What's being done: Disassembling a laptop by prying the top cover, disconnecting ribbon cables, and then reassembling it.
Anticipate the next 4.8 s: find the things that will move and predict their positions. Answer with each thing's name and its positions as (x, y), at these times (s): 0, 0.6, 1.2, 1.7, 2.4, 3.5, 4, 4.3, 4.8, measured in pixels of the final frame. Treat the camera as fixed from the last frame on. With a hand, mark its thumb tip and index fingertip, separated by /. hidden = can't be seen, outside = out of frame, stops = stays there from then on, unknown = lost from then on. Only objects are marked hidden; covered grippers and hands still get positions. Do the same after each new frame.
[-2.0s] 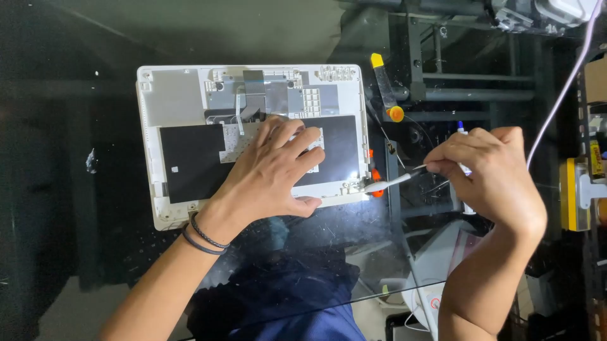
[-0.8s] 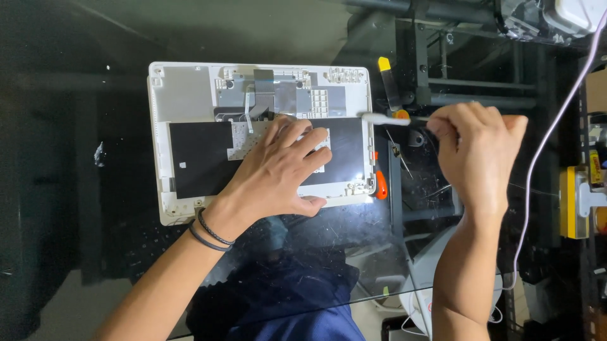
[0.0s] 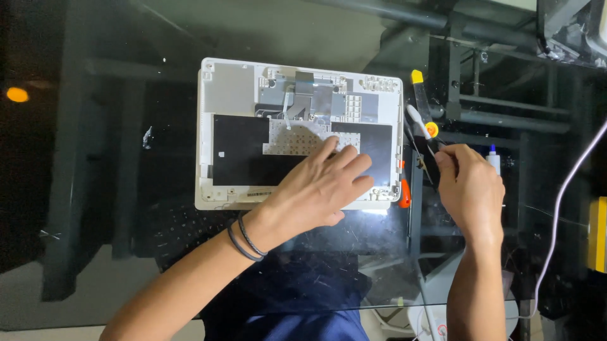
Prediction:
white laptop keyboard top cover: (302, 133) (304, 140) (315, 160) (354, 181) (370, 123) (315, 149) (311, 148) (309, 144) (312, 139)
small white-headed cleaning brush: (427, 137) (421, 157) stops
left hand: (336, 210)/(352, 185) (336, 202)/(343, 213) (361, 211)/(357, 229) (328, 146)/(329, 143) (309, 190)/(327, 200) (338, 199)/(358, 208) (348, 194)/(363, 215) (336, 205)/(363, 211) (363, 194)/(359, 208)
right hand: (444, 156)/(441, 154) (392, 164)/(404, 141) (409, 136)/(400, 123) (436, 137)/(427, 130) (455, 123)/(448, 120) (410, 137)/(420, 106) (418, 145)/(408, 122) (417, 156)/(410, 135) (367, 241)/(372, 233)

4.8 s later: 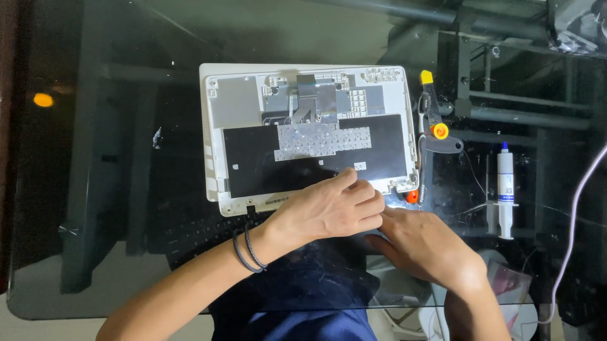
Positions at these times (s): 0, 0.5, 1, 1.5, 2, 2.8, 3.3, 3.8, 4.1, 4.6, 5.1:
white laptop keyboard top cover: (312, 137) (314, 134) (312, 133) (306, 125) (302, 118) (303, 118) (302, 118) (302, 118) (305, 120) (303, 119) (314, 94)
left hand: (364, 192)/(361, 207) (366, 190)/(364, 207) (345, 176)/(358, 185) (326, 161)/(339, 175) (321, 171)/(328, 166) (303, 162)/(322, 162) (304, 162)/(315, 174) (311, 160)/(317, 174) (314, 159)/(316, 175) (315, 156)/(311, 183) (307, 153)/(307, 186)
right hand: (371, 240)/(377, 232) (370, 230)/(367, 219) (368, 234)/(370, 213) (393, 196)/(399, 188) (341, 182)/(353, 163) (321, 189)/(330, 181) (325, 189)/(328, 182) (324, 191)/(334, 186) (329, 192)/(337, 190) (336, 179)/(347, 191) (365, 141)/(355, 152)

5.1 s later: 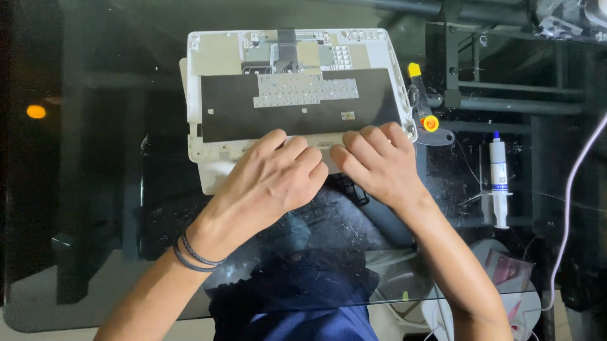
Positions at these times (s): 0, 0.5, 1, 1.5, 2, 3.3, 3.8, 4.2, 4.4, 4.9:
white laptop keyboard top cover: (298, 93) (292, 75) (294, 76) (296, 78) (300, 80) (297, 82) (297, 80) (295, 74) stops
left hand: (294, 152)/(296, 185) (291, 159)/(302, 182) (292, 158)/(304, 182) (309, 158)/(308, 184) (315, 165)/(309, 184) (280, 208)/(310, 175) (291, 200)/(303, 177) (298, 199)/(301, 186) (294, 188)/(300, 177) (294, 193)/(300, 182)
right hand: (351, 138)/(343, 149) (338, 118)/(326, 117) (342, 131)/(319, 127) (325, 175)/(325, 131) (321, 173)/(333, 142) (311, 169)/(324, 140) (309, 164)/(329, 143) (318, 159)/(333, 137) (320, 164)/(336, 136) (316, 143)/(332, 120)

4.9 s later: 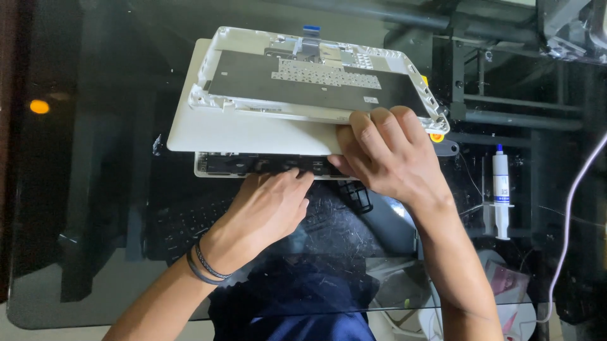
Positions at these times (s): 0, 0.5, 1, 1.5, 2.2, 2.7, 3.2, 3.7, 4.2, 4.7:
white laptop keyboard top cover: (316, 78) (319, 81) (322, 57) (320, 25) (312, 60) (324, 91) (322, 89) (331, 107) (340, 102) (336, 46)
left hand: (303, 197)/(308, 186) (323, 187)/(307, 165) (325, 191)/(326, 168) (328, 203)/(329, 163) (329, 186)/(322, 169) (315, 184)/(323, 177) (317, 172)/(343, 174) (317, 137)/(338, 132) (322, 159)/(334, 152) (322, 147)/(329, 141)
right hand: (330, 149)/(345, 127) (338, 156)/(350, 141) (338, 159)/(347, 99) (339, 102)/(353, 69) (326, 131)/(351, 118) (349, 162)/(356, 146) (362, 149)/(367, 149) (370, 186)/(378, 195) (304, 169)/(313, 166) (319, 179)/(303, 176)

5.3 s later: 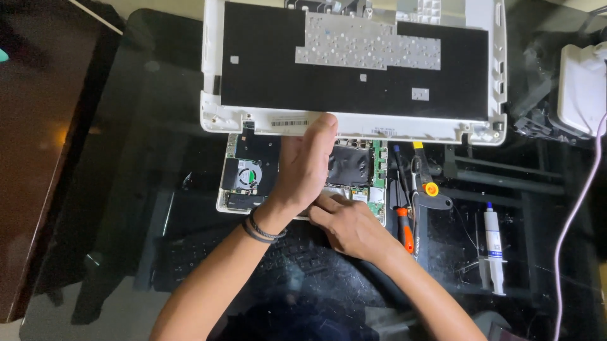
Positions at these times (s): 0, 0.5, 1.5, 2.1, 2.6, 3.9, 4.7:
white laptop keyboard top cover: (354, 47) (362, 53) (362, 45) (356, 57) (349, 57) (316, 154) (368, 130)
left hand: (339, 138)/(339, 140) (326, 121)/(330, 123) (335, 68)/(337, 83) (326, 83)/(311, 101) (330, 64)/(333, 57) (251, 145)/(255, 141) (264, 139)/(295, 120)
right hand: (321, 218)/(312, 219) (319, 212)/(321, 216) (331, 215)/(323, 216) (338, 222)/(325, 223) (339, 223)/(324, 224) (400, 211)/(389, 200) (353, 219)/(339, 208)

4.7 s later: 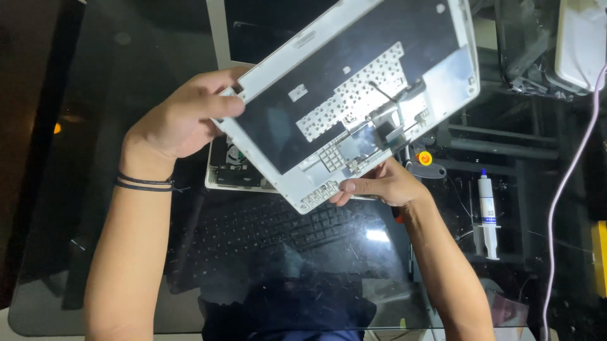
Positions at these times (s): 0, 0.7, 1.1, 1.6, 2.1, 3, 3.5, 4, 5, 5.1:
white laptop keyboard top cover: (356, 93) (405, 87) (360, 104) (349, 69) (355, 90) (330, 72) (324, 62) (319, 65) (312, 95) (312, 100)
left hand: (243, 103)/(277, 85) (276, 141)/(294, 128) (295, 109)/(307, 80) (287, 110)/(273, 84) (233, 82)/(240, 54) (228, 67)/(231, 66) (226, 70)/(227, 65) (223, 70)/(220, 58) (231, 99)/(232, 69) (229, 102)/(233, 71)
right hand: (345, 189)/(330, 179) (420, 182)/(405, 146) (406, 177)/(397, 177) (428, 157)/(425, 104) (464, 107)/(461, 82) (427, 88)/(437, 72) (416, 81)/(420, 64) (409, 86)/(412, 88) (407, 115)/(396, 98) (406, 121)/(396, 99)

